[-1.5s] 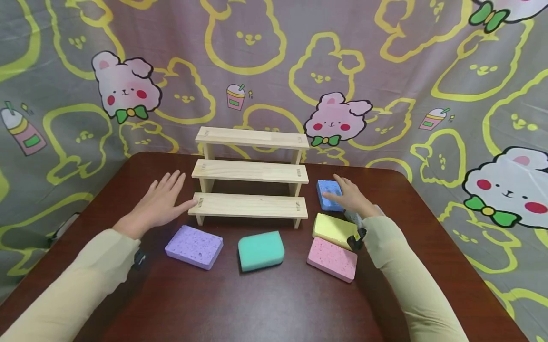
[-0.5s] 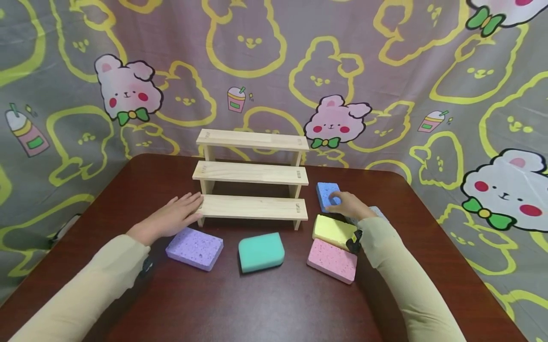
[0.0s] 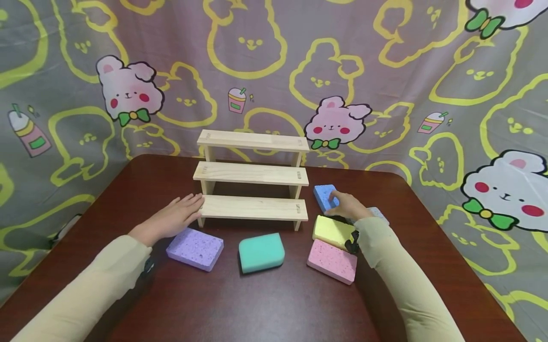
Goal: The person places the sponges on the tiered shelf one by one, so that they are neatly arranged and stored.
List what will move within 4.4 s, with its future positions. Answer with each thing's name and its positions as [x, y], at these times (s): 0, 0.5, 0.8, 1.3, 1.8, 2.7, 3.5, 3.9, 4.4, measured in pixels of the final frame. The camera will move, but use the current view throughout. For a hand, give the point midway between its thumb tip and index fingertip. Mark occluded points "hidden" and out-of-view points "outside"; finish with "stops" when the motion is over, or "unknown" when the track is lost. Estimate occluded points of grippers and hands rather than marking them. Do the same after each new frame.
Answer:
blue sponge: [326, 198] [327, 198] [330, 192] [337, 174] [338, 152] [304, 129] [268, 125] [252, 133] [241, 140]
right hand: [327, 208] [330, 203] [334, 197] [343, 180] [344, 157] [312, 136] [275, 132] [260, 138] [248, 146]

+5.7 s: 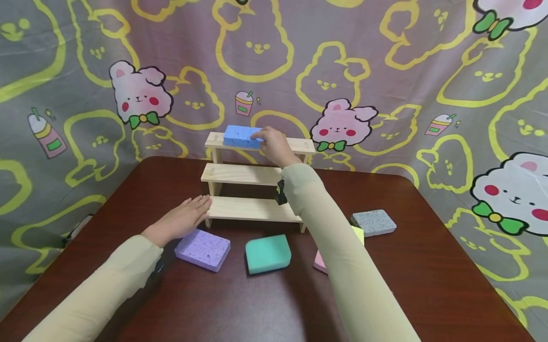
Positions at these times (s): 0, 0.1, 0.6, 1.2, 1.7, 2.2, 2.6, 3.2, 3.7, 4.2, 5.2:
right hand: [255, 140] [255, 140] [253, 140] [252, 142] [256, 137] [268, 132] [284, 131] [312, 138] [336, 150] [352, 166] [376, 210]

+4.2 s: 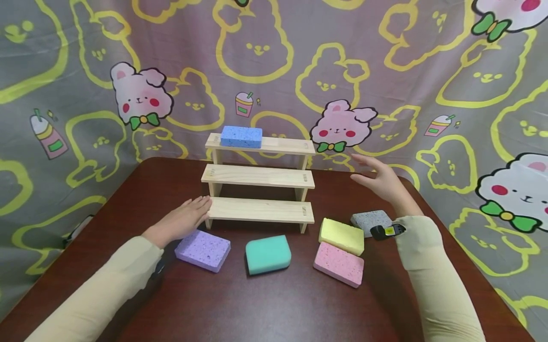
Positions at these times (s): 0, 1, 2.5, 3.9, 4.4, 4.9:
gray sponge: [371, 221] [371, 221] [374, 221] [371, 193] [359, 177] [344, 159]
right hand: [351, 166] [376, 211] [378, 224] [376, 194] [365, 178] [351, 162]

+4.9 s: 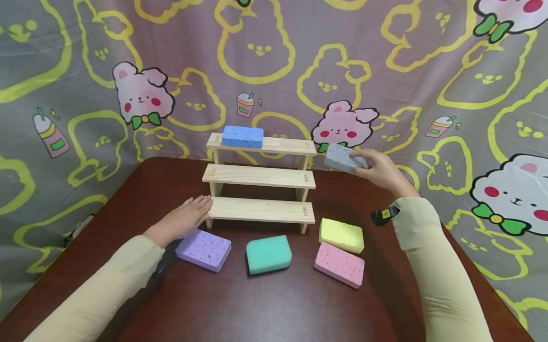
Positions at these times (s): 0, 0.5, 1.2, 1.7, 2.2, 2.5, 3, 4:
gray sponge: [346, 160] [326, 149] [303, 137] [290, 138] [286, 138] stops
right hand: [352, 163] [332, 152] [309, 140] [296, 142] [291, 143] stops

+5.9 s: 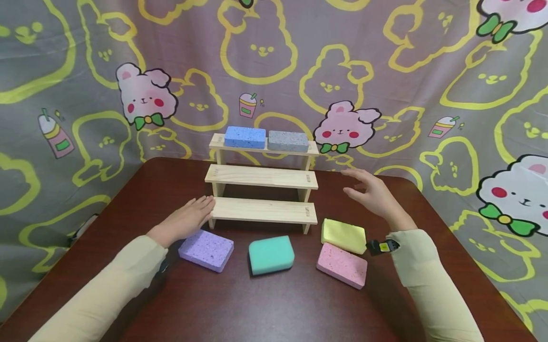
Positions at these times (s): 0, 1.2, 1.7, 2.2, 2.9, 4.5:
yellow sponge: [343, 236] [343, 236] [344, 236] [344, 236] [346, 232] [325, 200]
right hand: [343, 182] [348, 240] [349, 242] [351, 241] [353, 237] [332, 205]

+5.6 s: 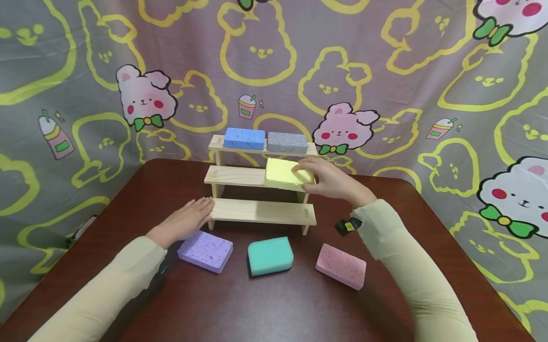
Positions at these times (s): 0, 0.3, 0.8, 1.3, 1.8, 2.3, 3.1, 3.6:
yellow sponge: [289, 175] [279, 170] [262, 165] [247, 170] [244, 170] stops
right hand: [297, 179] [285, 174] [269, 169] [255, 173] [252, 172] stops

